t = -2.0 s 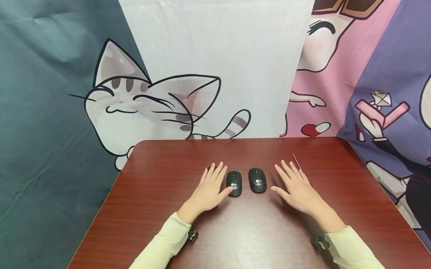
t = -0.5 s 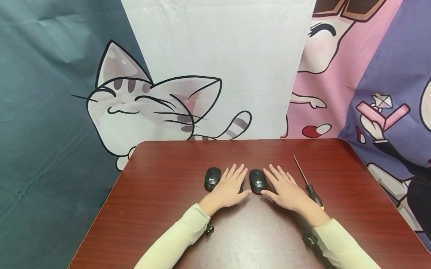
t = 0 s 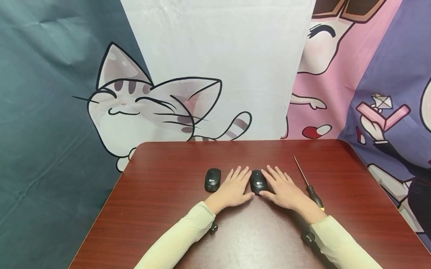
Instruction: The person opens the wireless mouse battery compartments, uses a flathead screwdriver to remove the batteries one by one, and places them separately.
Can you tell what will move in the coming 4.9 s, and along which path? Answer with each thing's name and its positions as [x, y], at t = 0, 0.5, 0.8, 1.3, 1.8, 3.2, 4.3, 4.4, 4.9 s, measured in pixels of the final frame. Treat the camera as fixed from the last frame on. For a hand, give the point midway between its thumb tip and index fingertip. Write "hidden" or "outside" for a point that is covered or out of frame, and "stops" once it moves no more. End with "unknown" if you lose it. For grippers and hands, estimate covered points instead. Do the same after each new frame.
black wireless mouse: [259, 182] [259, 182] [259, 182] [260, 183] [260, 178] [255, 187] [254, 196] stops

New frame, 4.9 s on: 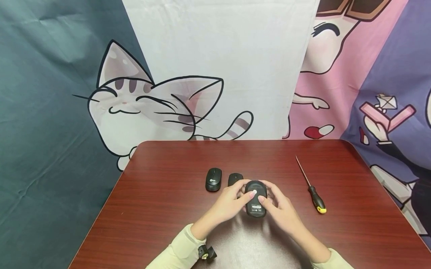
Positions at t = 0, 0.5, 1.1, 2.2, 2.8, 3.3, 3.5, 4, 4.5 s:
black curved battery cover: [258, 187] [258, 189] [258, 189] [259, 184] [262, 179] [268, 173] [271, 172] [276, 171] [280, 171]
right hand: [259, 191] [259, 193] [259, 194] [262, 189] [264, 187] [272, 180] [275, 179] [280, 175] [283, 175]

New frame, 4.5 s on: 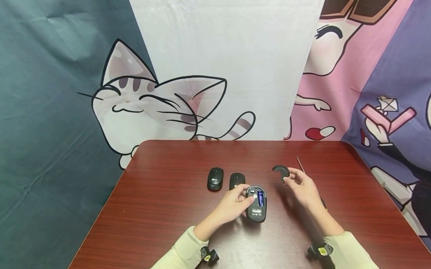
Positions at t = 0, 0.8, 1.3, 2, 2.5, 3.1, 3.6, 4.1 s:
black curved battery cover: [282, 171] [277, 174] [272, 176] stops
right hand: [285, 175] [281, 176] [277, 178] [276, 177] [276, 177] [289, 178] [301, 180] [307, 182]

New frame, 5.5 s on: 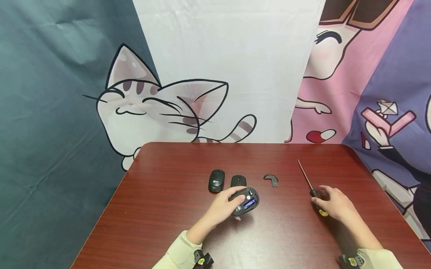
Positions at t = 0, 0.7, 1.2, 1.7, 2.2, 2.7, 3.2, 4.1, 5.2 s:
screwdriver with black and yellow handle: [312, 190] [313, 190] [315, 188] [321, 174] [328, 167] [328, 169] [332, 170] [317, 181] [299, 192]
right hand: [317, 195] [316, 200] [321, 198] [333, 178] [343, 160] [350, 157] [358, 155] [340, 168] [317, 181]

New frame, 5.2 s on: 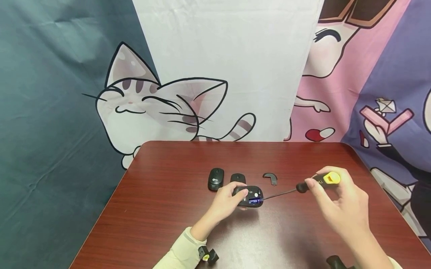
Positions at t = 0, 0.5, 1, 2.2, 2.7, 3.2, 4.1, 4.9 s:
black wireless mouse: [247, 197] [247, 196] [243, 194] [241, 190] [242, 188] [243, 190] stops
screwdriver with black and yellow handle: [298, 189] [311, 184] [310, 186] [300, 193] [296, 191] [295, 185] [297, 181] [306, 179]
blue battery: [255, 201] [252, 201] [249, 199] [246, 194] [247, 191] [248, 193] [249, 196] [247, 197]
left hand: [248, 190] [246, 189] [242, 187] [239, 183] [240, 183] [240, 183] [241, 185] [240, 187]
right hand: [315, 178] [332, 171] [331, 176] [320, 190] [315, 189] [317, 185] [318, 183] [321, 186]

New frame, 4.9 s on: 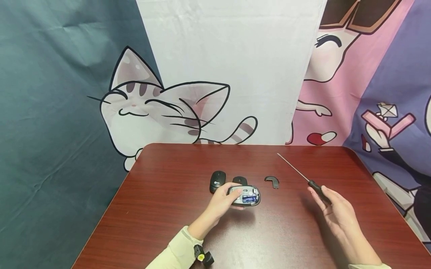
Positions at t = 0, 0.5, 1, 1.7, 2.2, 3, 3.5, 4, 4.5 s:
screwdriver with black and yellow handle: [308, 182] [315, 185] [323, 188] [329, 192] [331, 193] [328, 196] stops
right hand: [323, 189] [332, 192] [327, 196] [333, 199] [336, 200] [333, 205] [330, 200] [312, 191] [298, 191]

